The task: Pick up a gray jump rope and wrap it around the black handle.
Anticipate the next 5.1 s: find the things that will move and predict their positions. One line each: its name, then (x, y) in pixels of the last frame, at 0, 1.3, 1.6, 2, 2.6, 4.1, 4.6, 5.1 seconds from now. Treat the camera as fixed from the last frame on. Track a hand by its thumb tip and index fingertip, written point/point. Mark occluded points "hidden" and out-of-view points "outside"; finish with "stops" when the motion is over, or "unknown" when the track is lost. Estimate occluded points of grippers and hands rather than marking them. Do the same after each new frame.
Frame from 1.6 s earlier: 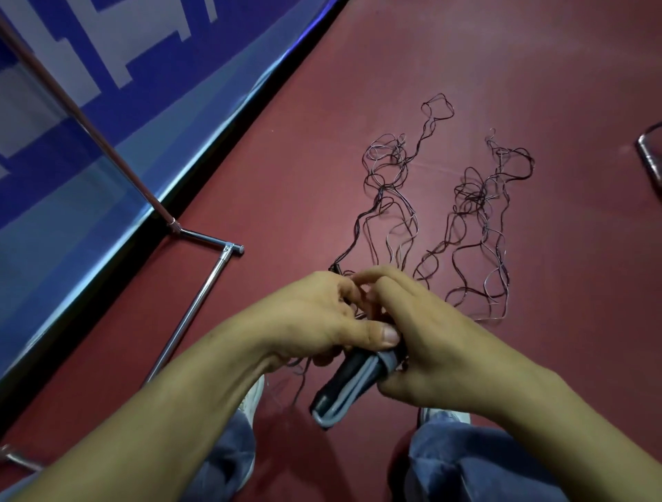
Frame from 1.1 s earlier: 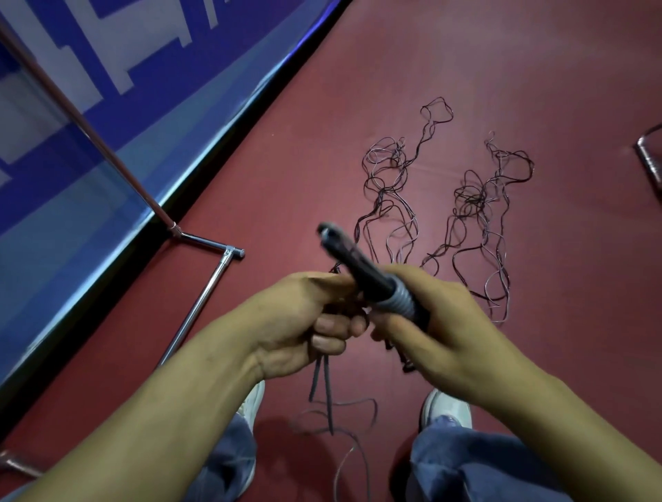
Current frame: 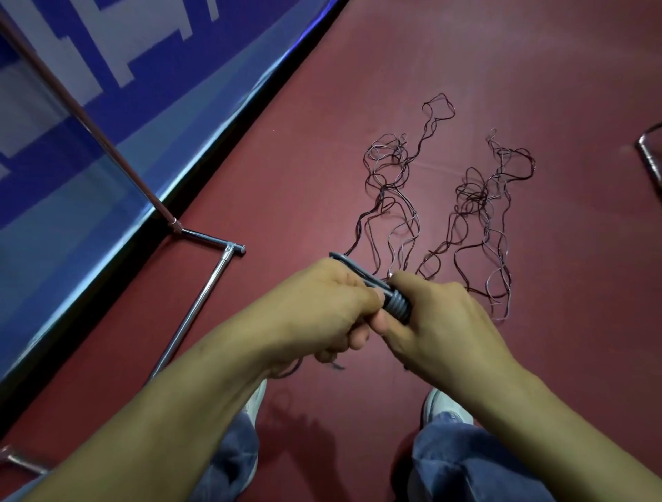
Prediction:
gray jump rope with black handles: (398, 305) (387, 335) (391, 320) (414, 286) (394, 303) (402, 313) (410, 307) (415, 319)
left hand: (377, 296)/(382, 330) (374, 312)/(364, 312) (364, 278)/(362, 305) (378, 276)/(371, 283) (379, 326)/(354, 337) (344, 294)/(360, 290) (395, 308)/(407, 263) (432, 325)/(410, 288)
right hand: (373, 317)/(394, 303) (352, 343)/(378, 359) (369, 295)/(378, 324) (420, 243)/(391, 266) (358, 318)/(393, 300) (372, 319)/(394, 331) (399, 282)/(397, 314) (397, 263)/(392, 325)

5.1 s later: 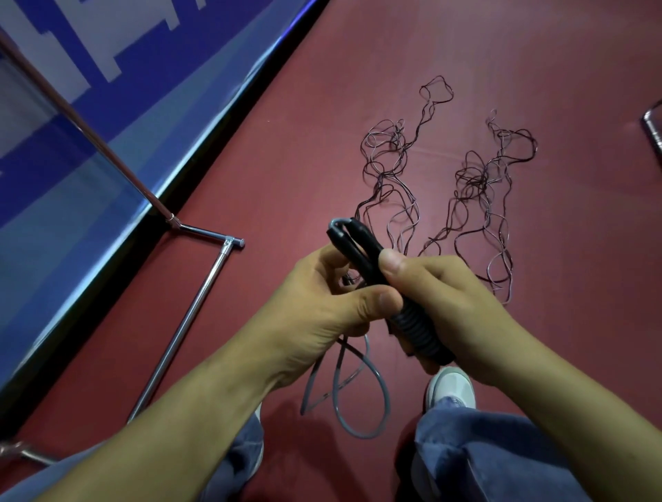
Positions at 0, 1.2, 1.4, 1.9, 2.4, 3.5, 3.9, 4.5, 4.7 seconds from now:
gray jump rope with black handles: (403, 305) (392, 298) (395, 304) (390, 302) (392, 301) (376, 332) (372, 332) (388, 351) (385, 357)
left hand: (418, 310)/(399, 274) (383, 270)/(350, 324) (388, 275)/(352, 334) (365, 297)/(350, 323) (372, 293)/(355, 324) (355, 323)/(335, 329) (354, 297)/(362, 286) (358, 334)/(366, 318) (365, 329)/(344, 322)
right hand: (383, 249)/(383, 312) (375, 263)/(362, 255) (381, 264)/(370, 275) (366, 326)/(365, 308) (356, 335)/(369, 298) (342, 330)/(391, 331) (338, 350)/(373, 352) (352, 388)/(388, 369) (341, 384)/(382, 368)

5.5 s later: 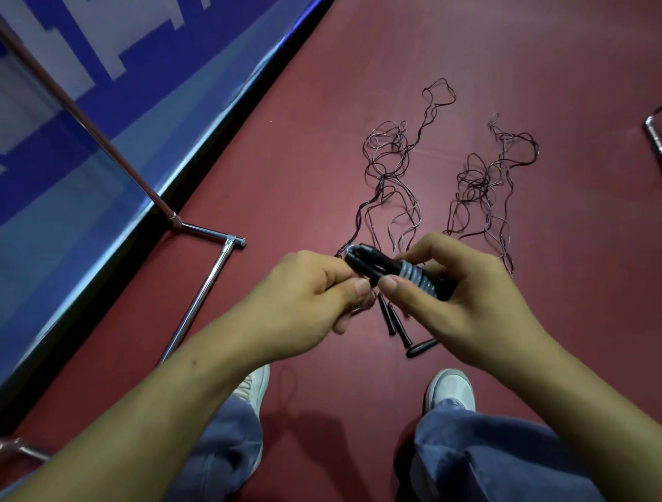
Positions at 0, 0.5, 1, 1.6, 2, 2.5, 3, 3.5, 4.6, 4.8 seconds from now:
gray jump rope with black handles: (417, 279) (378, 314) (368, 336) (382, 347) (415, 351) (402, 338) (437, 279) (431, 318) (423, 321) (427, 328)
left hand: (363, 282)/(358, 316) (355, 308)/(349, 343) (361, 290)/(336, 332) (350, 286)/(373, 282) (372, 299)/(371, 304) (389, 290)/(370, 352) (411, 294)/(427, 256) (415, 296)/(414, 297) (403, 296)/(406, 293) (410, 307)/(413, 311)
right hand: (380, 283)/(396, 273) (344, 340)/(390, 303) (346, 341)/(372, 327) (352, 351)/(385, 361) (388, 342)/(408, 359) (353, 377)/(385, 356) (393, 279)/(391, 276) (397, 271)/(399, 322) (403, 262)/(405, 324) (399, 264)/(413, 331)

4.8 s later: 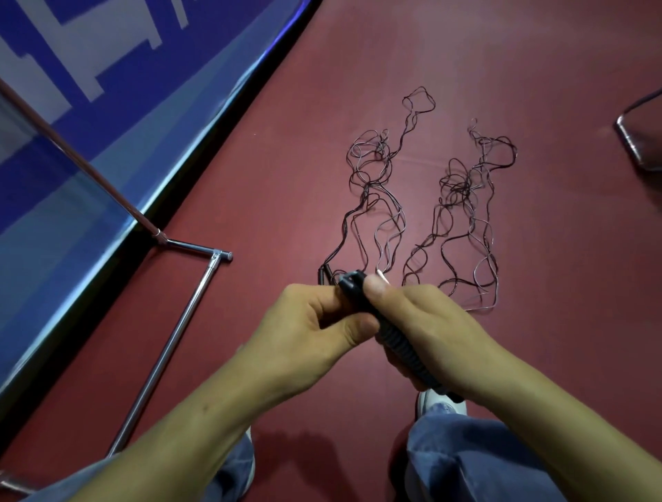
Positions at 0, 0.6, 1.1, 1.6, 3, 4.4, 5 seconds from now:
gray jump rope with black handles: (396, 340) (390, 312) (366, 344) (374, 339) (381, 338) (377, 293) (377, 345)
left hand: (379, 320)/(382, 324) (340, 320)/(337, 354) (346, 350)/(354, 378) (324, 271)/(376, 252) (355, 319)/(339, 347) (382, 318)/(389, 330) (317, 334)/(399, 323)
right hand: (365, 279)/(386, 342) (354, 321)/(362, 295) (338, 367)/(365, 332) (336, 350)/(376, 341) (340, 371)/(361, 326) (368, 311)/(390, 290) (353, 371)/(380, 366)

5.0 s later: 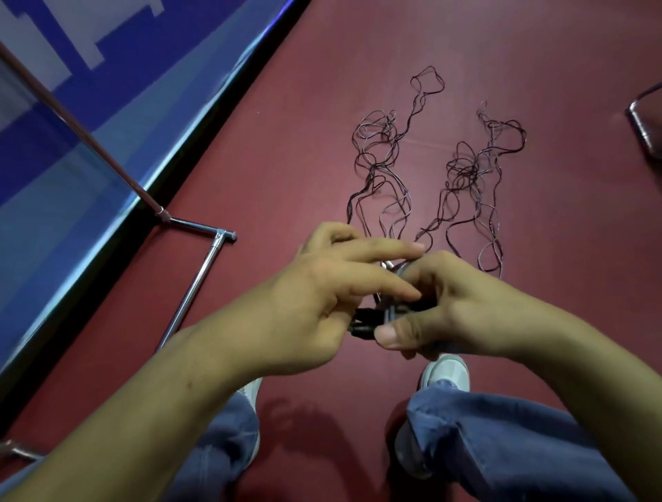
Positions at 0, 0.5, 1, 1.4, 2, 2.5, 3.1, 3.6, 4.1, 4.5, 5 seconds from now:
gray jump rope with black handles: (397, 315) (397, 329) (413, 281) (425, 258) (384, 292) (382, 306) (377, 304) (420, 307) (406, 315) (415, 315) (418, 310)
left hand: (335, 304)/(420, 293) (362, 289)/(364, 298) (374, 269)/(372, 275) (387, 282)/(394, 293) (357, 286)/(366, 321) (323, 243)/(354, 229) (369, 262)/(360, 274) (369, 260)/(391, 253) (357, 238)/(354, 256) (358, 234)/(359, 258) (364, 253)/(363, 268)
right hand: (373, 339)/(399, 335) (371, 358)/(388, 336) (381, 300)/(386, 270) (389, 270)/(405, 251) (359, 316)/(382, 284) (339, 326)/(383, 311) (362, 321)/(368, 312) (401, 238)/(377, 267) (391, 231)/(345, 270) (398, 227)/(354, 268) (405, 224)/(364, 246)

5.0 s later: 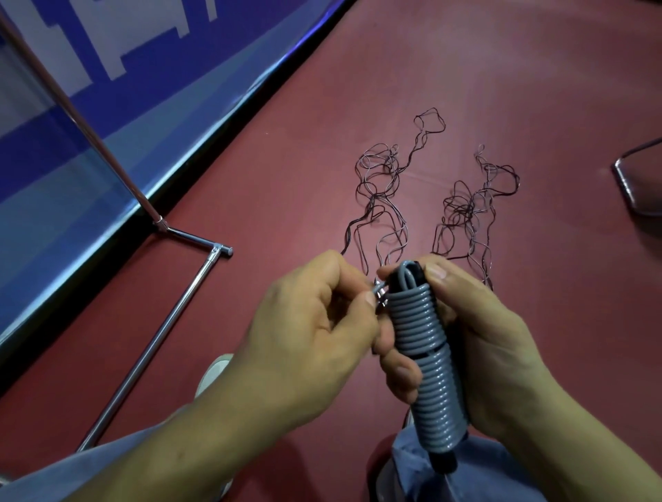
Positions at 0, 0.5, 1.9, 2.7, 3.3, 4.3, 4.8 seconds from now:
gray jump rope with black handles: (426, 357) (411, 356) (389, 355) (386, 331) (395, 330) (384, 342) (389, 342)
left hand: (375, 294)/(374, 309) (367, 285)/(368, 294) (364, 284)/(358, 298) (365, 267)/(364, 270) (372, 263)/(370, 272) (352, 275)/(358, 255) (361, 274)/(373, 269)
right hand: (418, 270)/(374, 286) (400, 268)/(363, 295) (371, 288)/(381, 303) (372, 270)/(372, 285) (384, 270)/(371, 247) (377, 272)/(347, 272) (374, 275)/(353, 280)

